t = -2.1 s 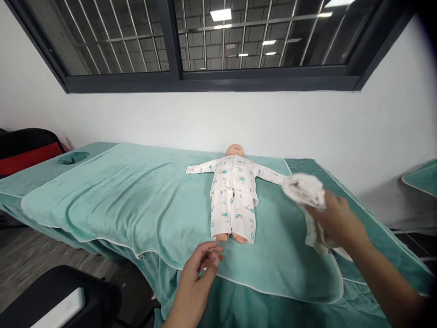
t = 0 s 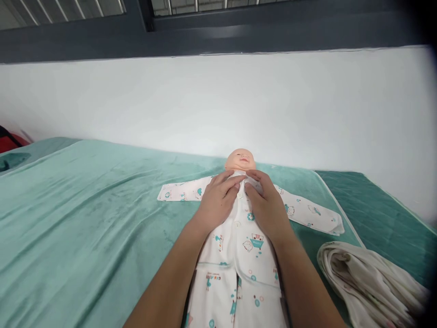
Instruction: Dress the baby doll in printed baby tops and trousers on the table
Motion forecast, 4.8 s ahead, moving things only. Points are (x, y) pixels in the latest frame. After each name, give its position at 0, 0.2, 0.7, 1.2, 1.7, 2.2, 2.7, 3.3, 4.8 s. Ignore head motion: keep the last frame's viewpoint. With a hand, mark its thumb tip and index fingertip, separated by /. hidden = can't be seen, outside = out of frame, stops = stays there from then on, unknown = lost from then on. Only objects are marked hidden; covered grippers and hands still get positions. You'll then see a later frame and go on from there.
printed baby top: (239, 222) (239, 222) (239, 222) (240, 223) (239, 224) (239, 225) (240, 225) (240, 226) (273, 206)
left hand: (237, 184)/(248, 177) (236, 184)/(245, 175) (237, 187)/(242, 183) (238, 192)/(245, 192) (242, 198)/(246, 196) (245, 200)/(248, 202) (243, 220)/(240, 224) (239, 227)/(240, 231) (192, 181)/(191, 180)
right hand: (250, 185)/(248, 173) (247, 186)/(242, 170) (250, 187)/(246, 173) (255, 202)/(248, 197) (252, 204)/(244, 201) (256, 200)/(251, 203) (252, 210)/(247, 222) (245, 223)/(246, 237) (288, 201)/(289, 194)

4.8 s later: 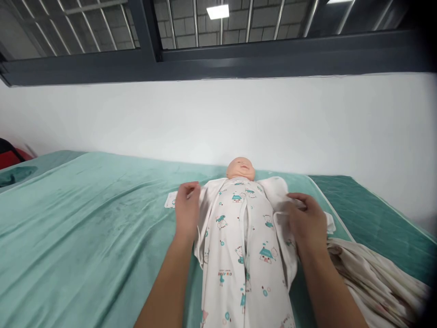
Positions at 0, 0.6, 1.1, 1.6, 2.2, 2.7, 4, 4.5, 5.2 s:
baby doll: (243, 223) (243, 223) (243, 223) (242, 217) (253, 217) (257, 219) (245, 217) (240, 217) (233, 217)
printed baby top: (273, 208) (269, 205) (267, 199) (268, 198) (208, 222) (212, 226) (277, 211) (284, 225) (283, 220)
left hand: (199, 186)/(198, 186) (203, 188)/(203, 187) (207, 193)/(218, 185) (197, 191)/(201, 186) (192, 194)/(202, 185) (192, 197)/(199, 188) (266, 196)/(269, 194) (271, 202)/(271, 197) (265, 197)/(270, 193)
right hand: (286, 203)/(287, 197) (274, 192)/(267, 188) (262, 189)/(255, 183) (208, 196)/(207, 195) (218, 188)/(213, 188) (225, 184)/(218, 186) (281, 193)/(278, 194) (284, 193)/(283, 195) (289, 191)/(289, 197)

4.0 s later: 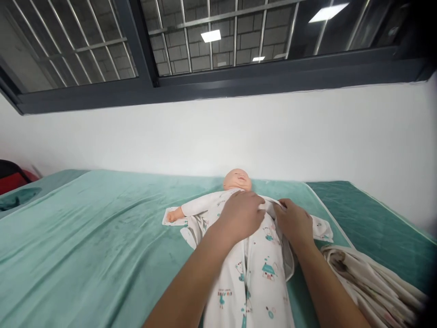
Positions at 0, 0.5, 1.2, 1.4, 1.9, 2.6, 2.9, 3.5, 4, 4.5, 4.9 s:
baby doll: (242, 232) (239, 232) (232, 232) (231, 232) (224, 230) (233, 230) stops
printed baby top: (275, 223) (281, 238) (280, 232) (282, 235) (278, 234) (289, 240) stops
printed baby trousers: (249, 273) (249, 273) (249, 273) (249, 273) (249, 273) (249, 273) (249, 273) (233, 293) stops
left hand: (261, 209)/(265, 207) (269, 214)/(269, 209) (263, 209)/(268, 204) (267, 214)/(271, 210) (262, 202)/(265, 198) (262, 207)/(262, 202) (220, 209)/(217, 199) (224, 212)/(220, 204) (225, 212)/(220, 218) (221, 209)/(214, 229) (219, 209)/(210, 229)
right hand: (278, 204)/(276, 205) (281, 203)/(281, 206) (286, 201)/(288, 207) (286, 202)/(288, 207) (290, 199)/(293, 205) (269, 196)/(266, 188) (238, 209)/(239, 197) (235, 215)/(240, 201) (234, 213)/(239, 216) (232, 215)/(241, 221) (231, 216)/(241, 221)

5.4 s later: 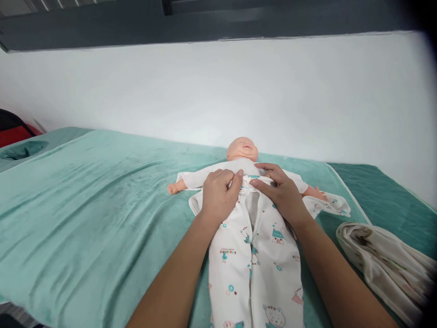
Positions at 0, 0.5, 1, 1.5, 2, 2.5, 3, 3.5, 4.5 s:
baby doll: (247, 196) (247, 196) (247, 196) (247, 196) (247, 196) (247, 193) (252, 214) stops
printed baby trousers: (254, 251) (252, 266) (253, 280) (257, 285) (253, 293) (247, 252) (250, 261) (249, 271) (246, 243)
left hand: (241, 172)/(228, 191) (239, 174)/(228, 191) (231, 179)/(222, 200) (226, 220)/(216, 241) (219, 217)/(216, 235) (220, 189)/(219, 202) (224, 235)/(225, 242) (229, 238)/(224, 235) (228, 212)/(225, 215)
right hand: (252, 181)/(259, 187) (263, 184)/(275, 201) (281, 206)/(292, 230) (285, 205)/(295, 229) (280, 251)/(283, 256) (267, 212)/(270, 216) (263, 207)/(267, 211) (276, 272)/(282, 275) (258, 228)/(262, 227)

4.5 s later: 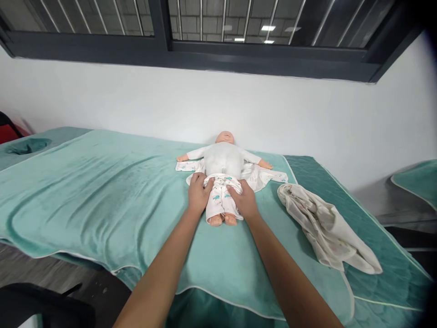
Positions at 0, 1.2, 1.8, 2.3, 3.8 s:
printed baby trousers: (223, 197) (223, 207) (222, 222) (218, 268) hidden
left hand: (212, 178)/(211, 181) (210, 196)/(210, 196) (216, 217)/(207, 227) (207, 268)/(203, 263) unknown
right hand: (229, 185)/(233, 187) (224, 229)/(233, 207) (228, 228)/(233, 217) (248, 278)/(239, 249) unknown

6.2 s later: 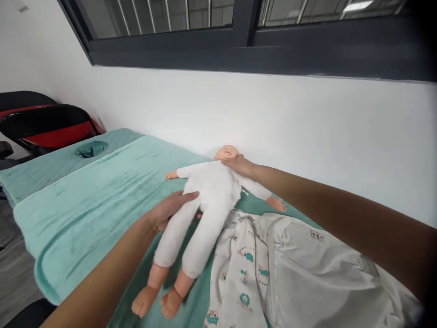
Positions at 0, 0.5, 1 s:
baby doll: (208, 196) (201, 194) (204, 210)
printed baby trousers: (238, 278) (238, 278) outside
left hand: (201, 195)/(209, 199) (190, 197)/(184, 192) (263, 306)/(262, 304)

